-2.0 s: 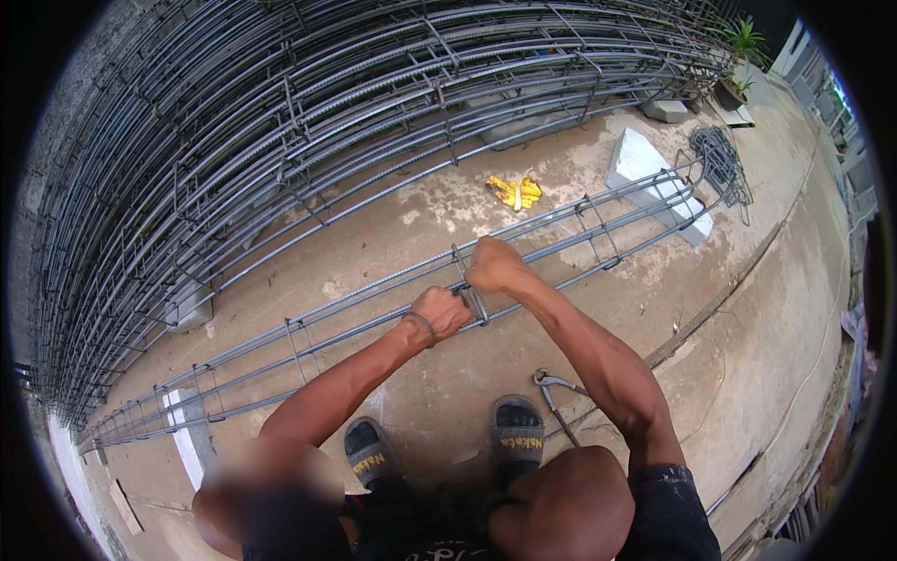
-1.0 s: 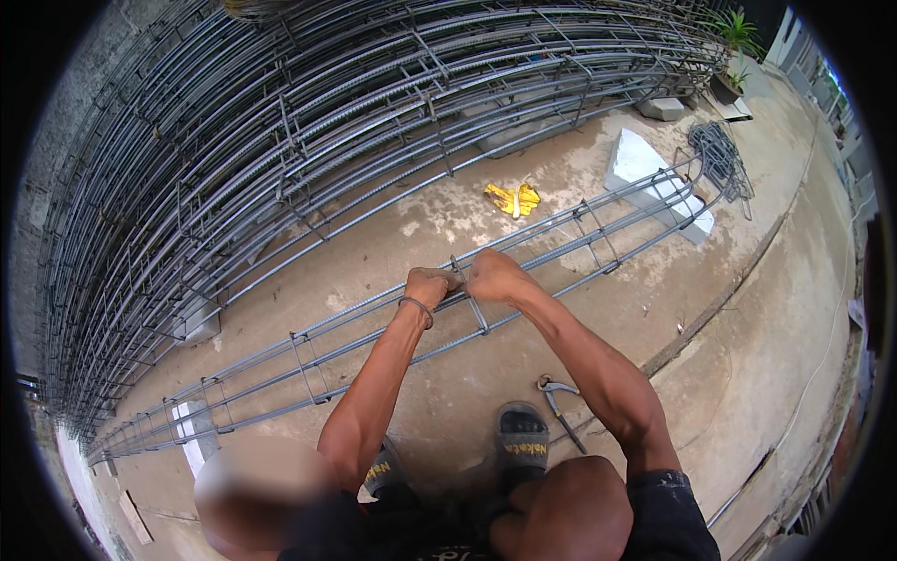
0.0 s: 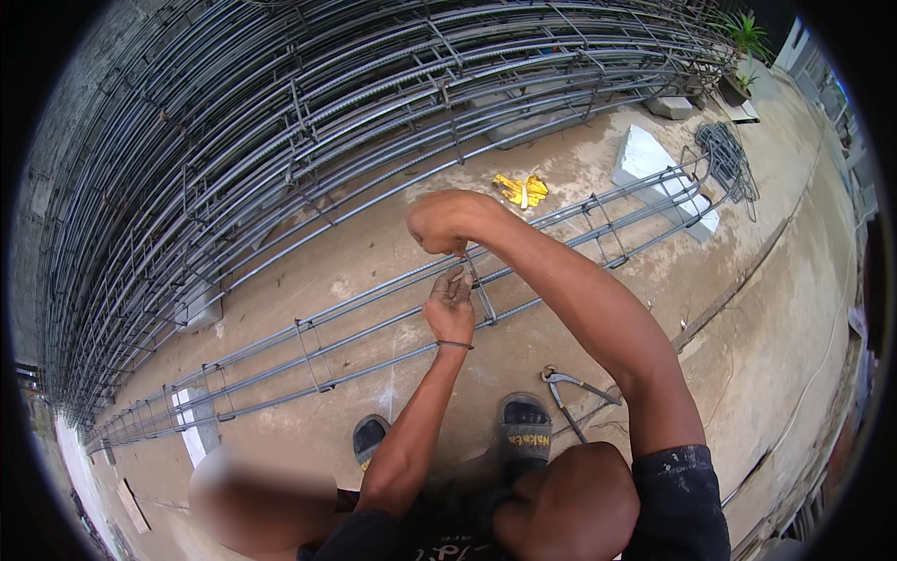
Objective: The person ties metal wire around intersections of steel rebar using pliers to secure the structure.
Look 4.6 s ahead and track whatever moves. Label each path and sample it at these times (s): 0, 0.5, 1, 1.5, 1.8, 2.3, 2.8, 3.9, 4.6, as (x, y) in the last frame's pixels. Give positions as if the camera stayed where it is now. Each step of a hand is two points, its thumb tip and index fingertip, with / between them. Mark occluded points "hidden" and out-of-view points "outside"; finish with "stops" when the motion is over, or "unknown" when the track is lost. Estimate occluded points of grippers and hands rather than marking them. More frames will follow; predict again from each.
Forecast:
steel pincer pliers: (568, 394) (568, 394) (568, 394) (568, 394) (574, 390) (577, 401) (567, 397) (475, 299) (443, 293)
thin piece of tie wire: (461, 265) (467, 273) (488, 282) (472, 279) (477, 276) (469, 276) hidden (484, 275) (481, 275)
left hand: (468, 282)/(461, 275) (462, 278)/(456, 273) (492, 263)/(496, 255) (467, 299)/(468, 272) (459, 287)/(478, 273) (464, 286)/(479, 277) (470, 291)/(459, 281) (463, 271)/(471, 273) (467, 273)/(475, 270)
right hand: (452, 255)/(451, 257) (487, 269)/(486, 268) (471, 302)/(475, 304) (582, 397)/(590, 370) (590, 398)/(594, 380) (565, 413)/(569, 413) (560, 413)/(562, 404) (539, 283)/(535, 255) (520, 272)/(519, 248)

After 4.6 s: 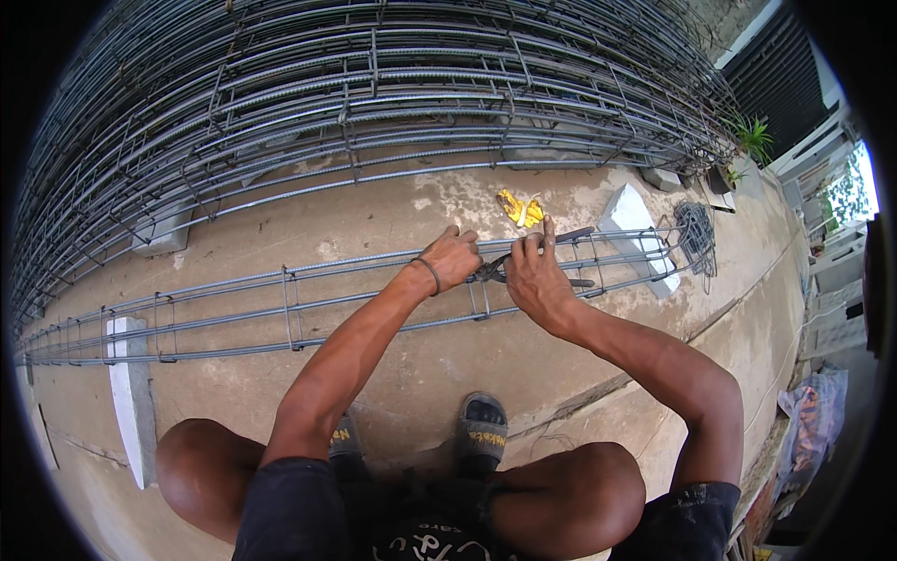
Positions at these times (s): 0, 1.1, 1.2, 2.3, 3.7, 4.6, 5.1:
steel pincer pliers: (513, 266) (512, 277) (517, 273) (535, 245) (479, 256) (473, 253) (466, 282)
thin piece of tie wire: (476, 272) (492, 275) (497, 274) (477, 265) (468, 277) (479, 279) (480, 280)
left hand: (464, 268)/(471, 266) (499, 283)/(522, 285) (499, 285)/(522, 286) (481, 271)/(475, 270) (466, 278)/(467, 269) (489, 298)/(475, 274) (474, 302)/(473, 277)
right hand: (521, 277)/(523, 256) (555, 295)/(551, 301) (562, 294)/(558, 296) (563, 251)/(559, 230) (520, 252)/(522, 237) (558, 283)/(548, 287) (527, 340)/(518, 335)

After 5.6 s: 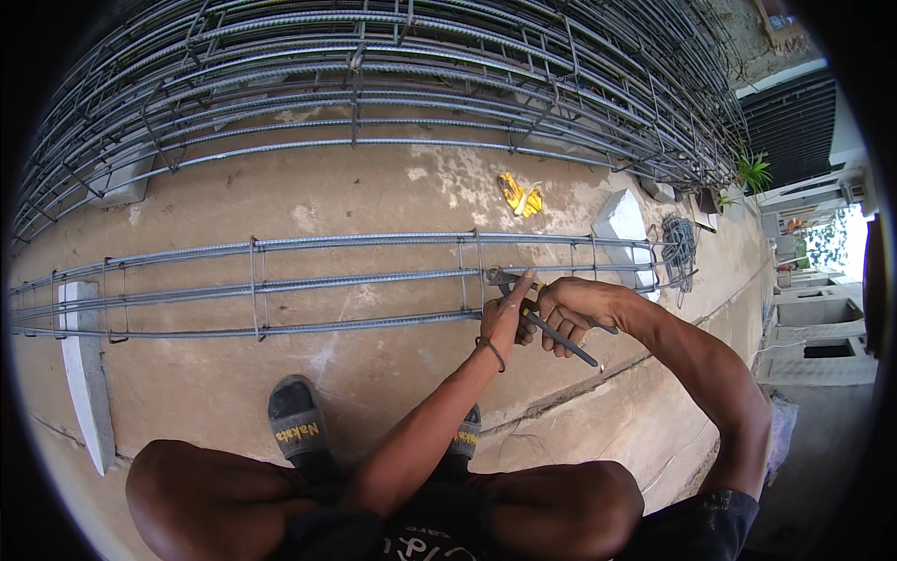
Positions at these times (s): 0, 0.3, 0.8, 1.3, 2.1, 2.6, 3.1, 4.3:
steel pincer pliers: (537, 304) (538, 298) (541, 281) (535, 298) (535, 303) (544, 295) (551, 274) (550, 301)
left hand: (516, 275)/(523, 305) (522, 280)/(505, 286) (508, 247)/(517, 262) (509, 253)/(513, 277) (511, 264)/(523, 265) (513, 256)/(522, 258) (513, 247)/(516, 267) (529, 268)/(530, 283)
right hand: (545, 319)/(539, 332) (543, 333)/(548, 314) (564, 314)/(568, 292) (549, 336)/(559, 336) (538, 324)/(558, 338) (551, 298)/(546, 302) (578, 287)/(581, 266) (561, 334)/(557, 328)

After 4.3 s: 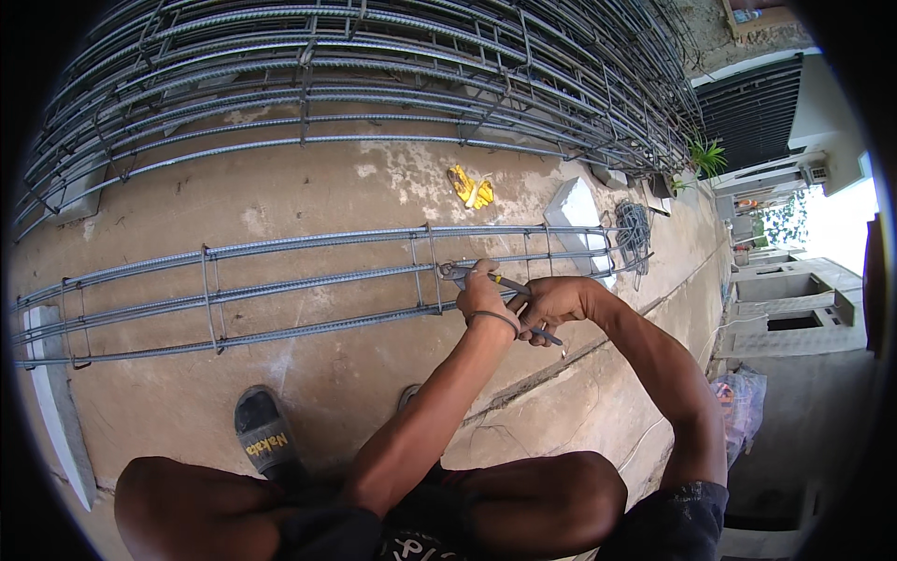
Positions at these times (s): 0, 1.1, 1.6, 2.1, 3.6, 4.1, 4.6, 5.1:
steel pincer pliers: (505, 292) (494, 384) (500, 371) (490, 362) stops
thin piece of tie wire: (440, 269) (488, 349) (466, 319) (474, 318) (219, 337) (276, 384) (242, 354) (227, 334)
left hand: (481, 260)/(483, 274) (489, 345)/(494, 349) (470, 323)/(466, 323) (471, 325)/(472, 325) (203, 338)/(209, 341) (243, 354)/(224, 348) (227, 336)/(210, 340) (222, 330)/(191, 305)
right hand: (518, 324)/(514, 318) (513, 422)/(496, 402) (515, 421)/(503, 408) (486, 319)/(487, 302) (236, 347)/(245, 347) (318, 418)/(314, 414) (262, 383)/(264, 380) (235, 341)/(234, 338)

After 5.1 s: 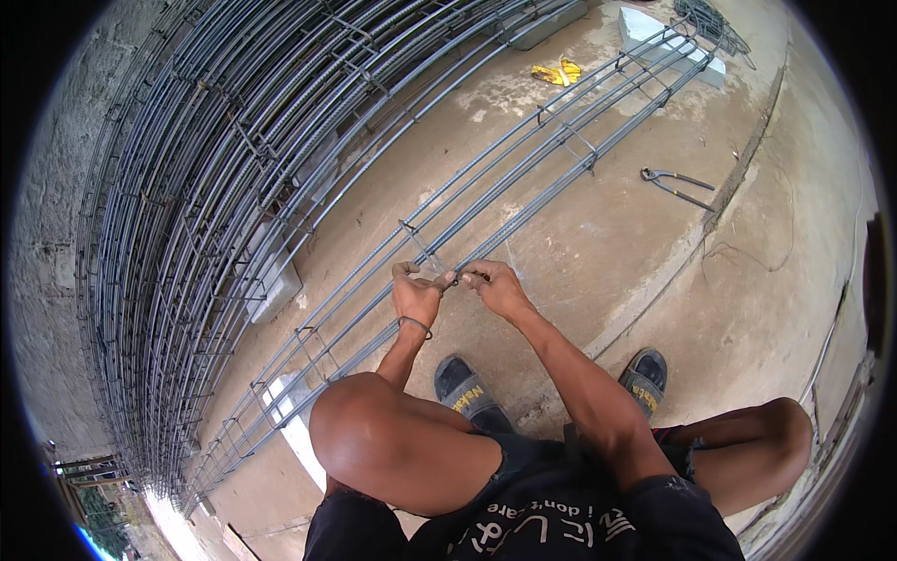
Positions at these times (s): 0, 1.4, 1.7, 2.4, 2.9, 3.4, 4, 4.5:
thin piece of tie wire: (457, 276) (450, 280) (435, 270) (450, 283) (448, 277) stops
left hand: (451, 274)/(418, 273) (439, 279)/(439, 276) (448, 293)/(447, 285) (445, 267)/(447, 284) (447, 289)/(440, 277) (456, 280)/(435, 270) (445, 285)/(446, 279) (441, 283)/(448, 272)
right hand: (465, 278)/(465, 278) (453, 280)/(452, 284) (418, 228)/(411, 228) (460, 290)/(462, 289) (449, 270)/(468, 271) (450, 272)/(464, 272) (446, 269)/(446, 263) (442, 266)/(442, 261)

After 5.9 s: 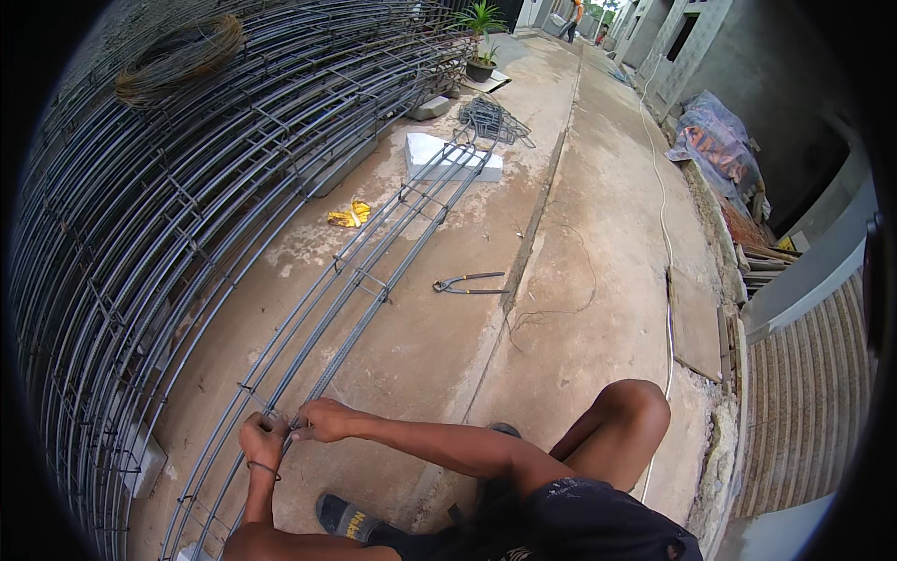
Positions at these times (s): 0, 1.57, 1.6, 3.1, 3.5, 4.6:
steel pincer pliers: (467, 285) (467, 285) (467, 283) (328, 438) (314, 444) (327, 386)
left hand: (283, 419)/(273, 431) (289, 427)/(283, 440) (288, 427)/(285, 441) (296, 413)/(303, 427) (301, 411)/(303, 428) (348, 413)/(345, 407)
right hand: (295, 435)/(308, 428) (457, 313)/(455, 309) (460, 308)/(458, 302) (358, 447)/(348, 452) (343, 451)/(340, 457) (343, 399)/(317, 386)

